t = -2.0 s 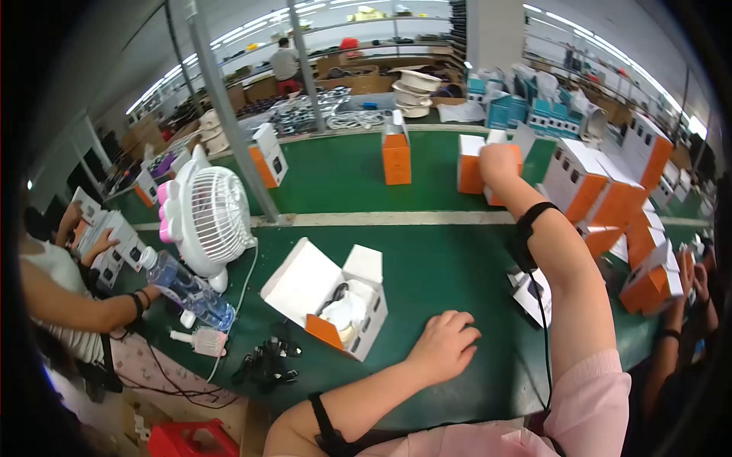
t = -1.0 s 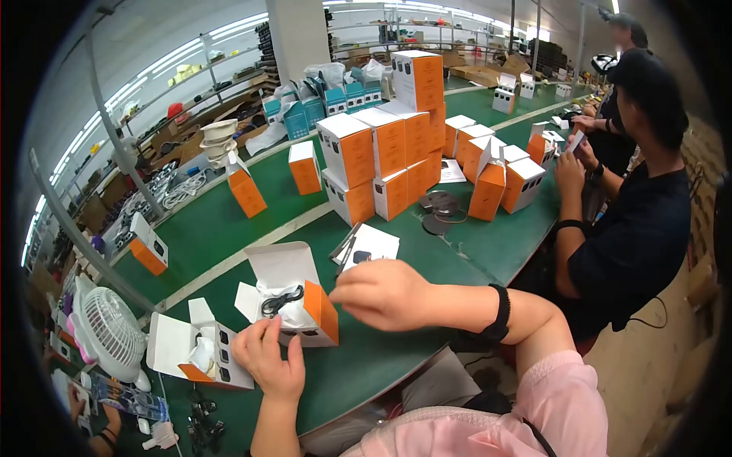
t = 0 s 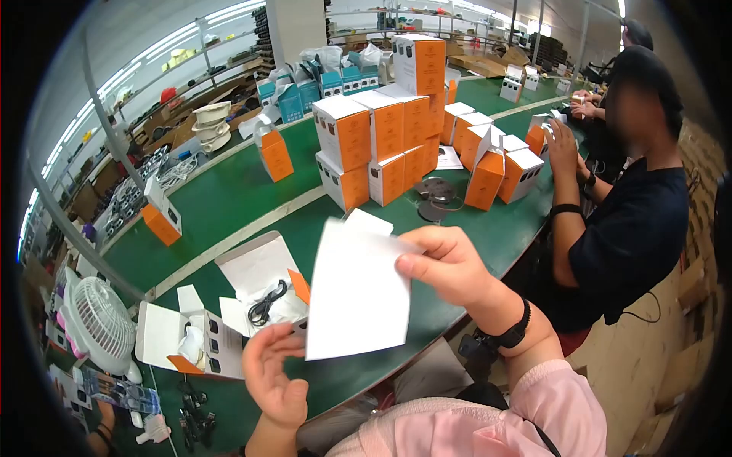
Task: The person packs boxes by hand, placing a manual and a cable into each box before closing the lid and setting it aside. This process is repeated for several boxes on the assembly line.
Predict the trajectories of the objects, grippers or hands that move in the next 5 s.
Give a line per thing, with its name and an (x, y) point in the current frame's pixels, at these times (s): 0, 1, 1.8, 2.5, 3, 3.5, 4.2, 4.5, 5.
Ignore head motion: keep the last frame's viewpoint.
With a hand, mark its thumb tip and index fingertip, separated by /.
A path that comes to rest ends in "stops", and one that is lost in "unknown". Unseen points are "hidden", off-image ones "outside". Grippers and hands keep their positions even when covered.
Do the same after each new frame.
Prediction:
orange and white product box: (268, 303) (276, 319) (274, 314) (272, 315) (273, 322) (276, 329) (265, 343) (259, 345) (253, 343)
white paper manual: (359, 290) (278, 254) (267, 295) (273, 308) hidden hidden hidden hidden hidden
left hand: (316, 374)/(274, 334) (285, 325)/(250, 297) (298, 333)/(273, 315) (299, 337)/(278, 321) (283, 357)/(268, 344) (274, 341)/(264, 326) (265, 343)/(260, 329) (262, 341)/(258, 328) (266, 348)/(263, 334)
right hand: (402, 260)/(380, 254) (290, 263)/(267, 248) (282, 292)/(275, 288) (277, 309)/(273, 306) (270, 295)/(248, 290) (291, 311)/(265, 274) (304, 324)/(276, 324) (304, 324)/(276, 324) (310, 335)/(276, 333)

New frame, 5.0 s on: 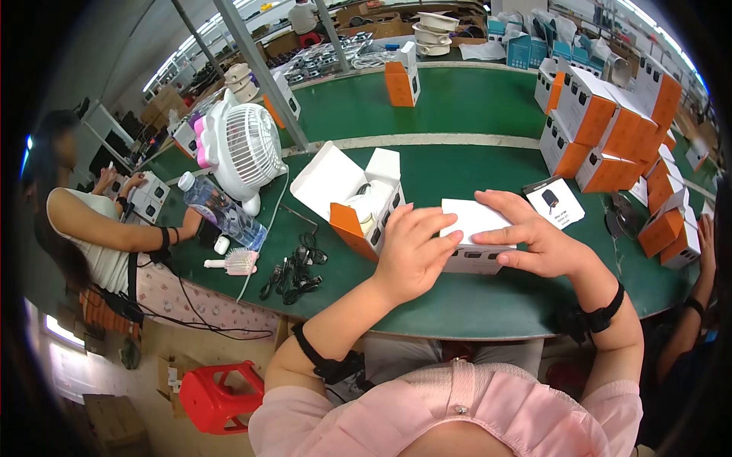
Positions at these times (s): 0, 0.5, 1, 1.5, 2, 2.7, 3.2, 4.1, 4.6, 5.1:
orange and white product box: (474, 236) (470, 140) (485, 86) (498, 75) (498, 75) (498, 75) hidden hidden hidden hidden
orange and white product box: (401, 80) (401, 80) (401, 80) (438, 60) (451, 67) (472, 153) (530, 228) (524, 224) (516, 219) (494, 217)
white paper manual: (555, 203) (555, 203) (555, 203) (555, 203) (555, 203) (555, 203) (555, 203) (577, 213) (596, 194) (652, 220)
left hand: (447, 249)/(459, 234) (494, 273)/(504, 265) (486, 263)/(492, 248) (484, 266)/(492, 247) (484, 267)/(491, 249) (474, 231)/(475, 192) (511, 262)/(505, 197) (513, 257)/(502, 223) (514, 250)/(508, 215) (536, 295)/(536, 224)
right hand: (500, 261)/(476, 241) (485, 147)/(488, 120) (493, 93)/(502, 80) (471, 84)/(463, 64) (483, 79)/(480, 76) (522, 186)/(526, 181) (560, 214)/(576, 193) (569, 216)/(577, 217) (597, 193)/(592, 186) (632, 219)/(629, 210)

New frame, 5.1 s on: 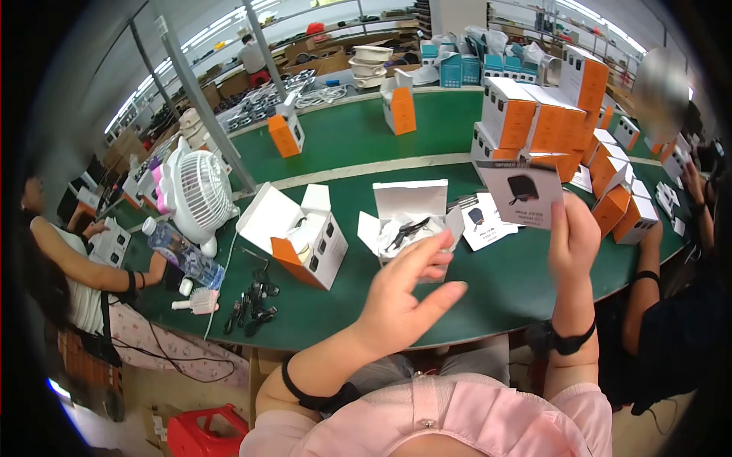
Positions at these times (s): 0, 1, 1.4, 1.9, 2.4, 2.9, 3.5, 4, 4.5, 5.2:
orange and white product box: (409, 232) (409, 232) (420, 238) (413, 240) (409, 238) (405, 242) (411, 251) (411, 245) (415, 239) (402, 243)
white paper manual: (523, 195) (461, 306) (420, 196) hidden hidden hidden hidden hidden hidden hidden
left hand: (455, 292)/(444, 229) (446, 317)/(458, 272) (420, 273)/(414, 230) (419, 272)/(414, 240) (421, 272)/(414, 240) (374, 294)/(353, 263) (388, 269)/(376, 255) (396, 259)/(395, 252) (395, 260)/(397, 251) (386, 250)/(362, 219)
right hand: (552, 205)/(547, 197) (486, 296)/(477, 274) (450, 195)/(445, 182) (424, 244)/(415, 231) (418, 231)/(421, 227) (470, 213)/(458, 193) (440, 251)/(414, 233) (438, 257)/(413, 244) (441, 260)/(415, 246) (431, 254)/(404, 207)

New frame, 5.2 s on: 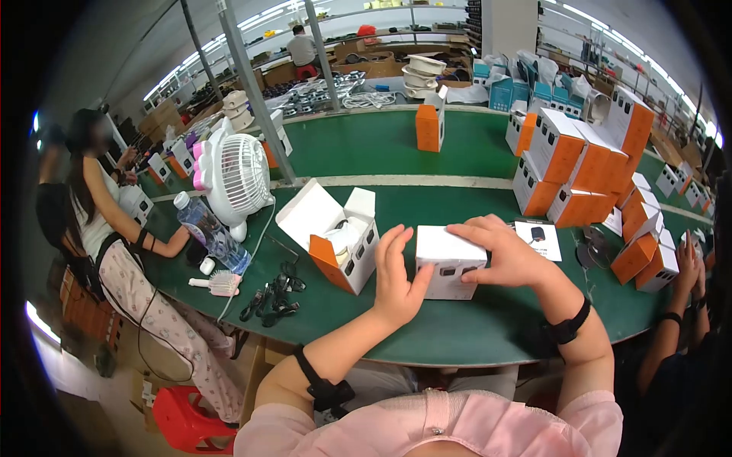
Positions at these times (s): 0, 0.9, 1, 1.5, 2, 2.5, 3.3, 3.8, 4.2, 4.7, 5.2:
orange and white product box: (448, 263) (465, 115) (465, 115) (465, 115) (465, 115) hidden hidden hidden hidden hidden hidden
orange and white product box: (430, 123) (460, 121) (467, 124) (461, 138) (441, 224) (439, 228) (434, 217) (434, 217) (434, 217) (434, 217) (436, 227)
white paper manual: hidden hidden hidden hidden (511, 247) (518, 261) (509, 268) (404, 235) (404, 244) (423, 241) (452, 200)
left hand: (424, 266)/(408, 232) (439, 268)/(442, 243) (440, 269)/(442, 244) (442, 267)/(444, 243) (443, 260)/(446, 226) (442, 262)/(445, 242) (433, 293)/(461, 235) (413, 254)/(420, 221) (381, 243)/(397, 231) (412, 256)/(407, 233) (434, 263)/(431, 237)
right hand: (469, 277)/(450, 227) (455, 131)/(463, 104) (467, 132)/(474, 103) (463, 129)/(463, 127) (508, 230)/(496, 208) (529, 275)/(533, 238) (542, 227)/(534, 242) (421, 289)/(409, 235) (416, 266)/(416, 219) (436, 236)/(429, 216) (461, 203)/(455, 192)

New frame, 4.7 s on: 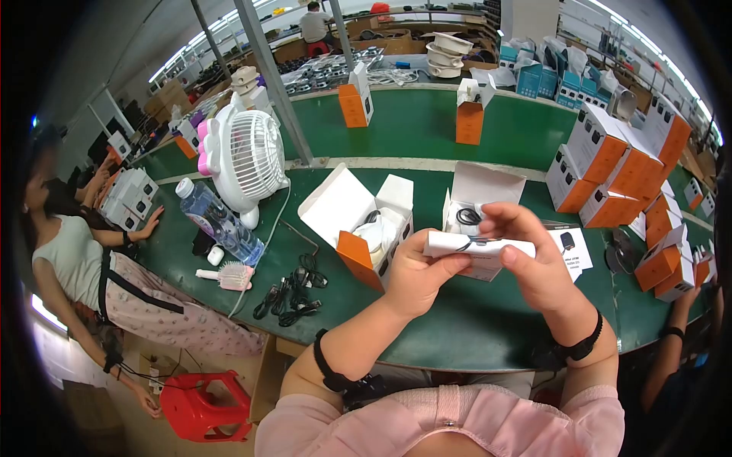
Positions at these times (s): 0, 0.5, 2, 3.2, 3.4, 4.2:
orange and white product box: (480, 217) (480, 225) (484, 234) stops
white paper manual: (478, 247) (507, 199) (481, 212) hidden hidden hidden
left hand: (463, 262)/(456, 234) (476, 265)/(477, 237) (488, 266)/(482, 251) (488, 269)/(483, 254) (489, 266)/(483, 252) (448, 235)/(421, 197)
right hand: (499, 245)/(489, 220) (517, 204)/(510, 190) (492, 209)/(491, 203) (503, 212)/(503, 212) (503, 220)/(502, 220) (545, 203)/(537, 185)

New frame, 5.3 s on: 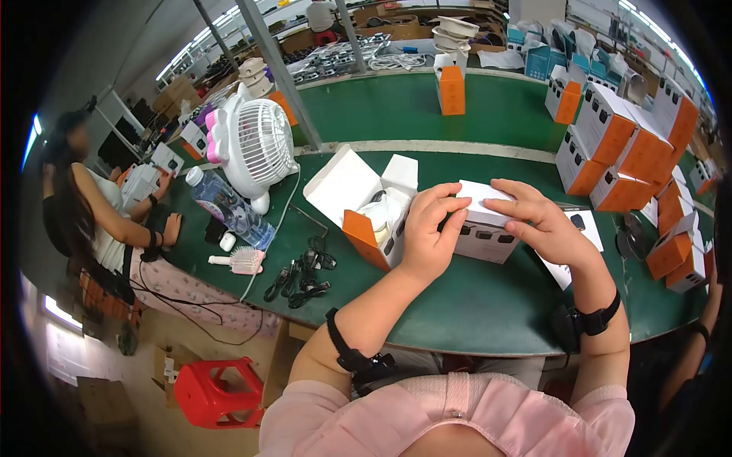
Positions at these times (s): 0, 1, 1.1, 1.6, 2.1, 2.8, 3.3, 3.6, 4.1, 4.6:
orange and white product box: (486, 223) (491, 219) (493, 196) (486, 113) (570, 111) stops
orange and white product box: (372, 217) (372, 217) (372, 217) (372, 217) (382, 216) (437, 188) (439, 170) (439, 170) (439, 170) (430, 189)
white paper manual: hidden hidden hidden hidden (559, 256) (573, 249) (509, 223) (471, 223) (467, 226) (476, 150)
left hand: (461, 212)/(465, 201) (469, 228)/(457, 204) (479, 237)/(475, 218) (450, 242)/(453, 234) (391, 199)/(373, 205) (399, 187)/(389, 155) (432, 242)/(469, 209) (408, 206)/(447, 190) (454, 230)/(448, 208) (392, 182)/(388, 162)
right hand: (508, 230)/(487, 203) (511, 235)/(511, 187) (509, 203)/(515, 171) (491, 118)/(505, 103) (541, 219)/(541, 203) (597, 239)/(594, 227) (532, 223)/(516, 187) (509, 250)/(484, 236) (484, 235)/(474, 219) (501, 167)/(493, 142)

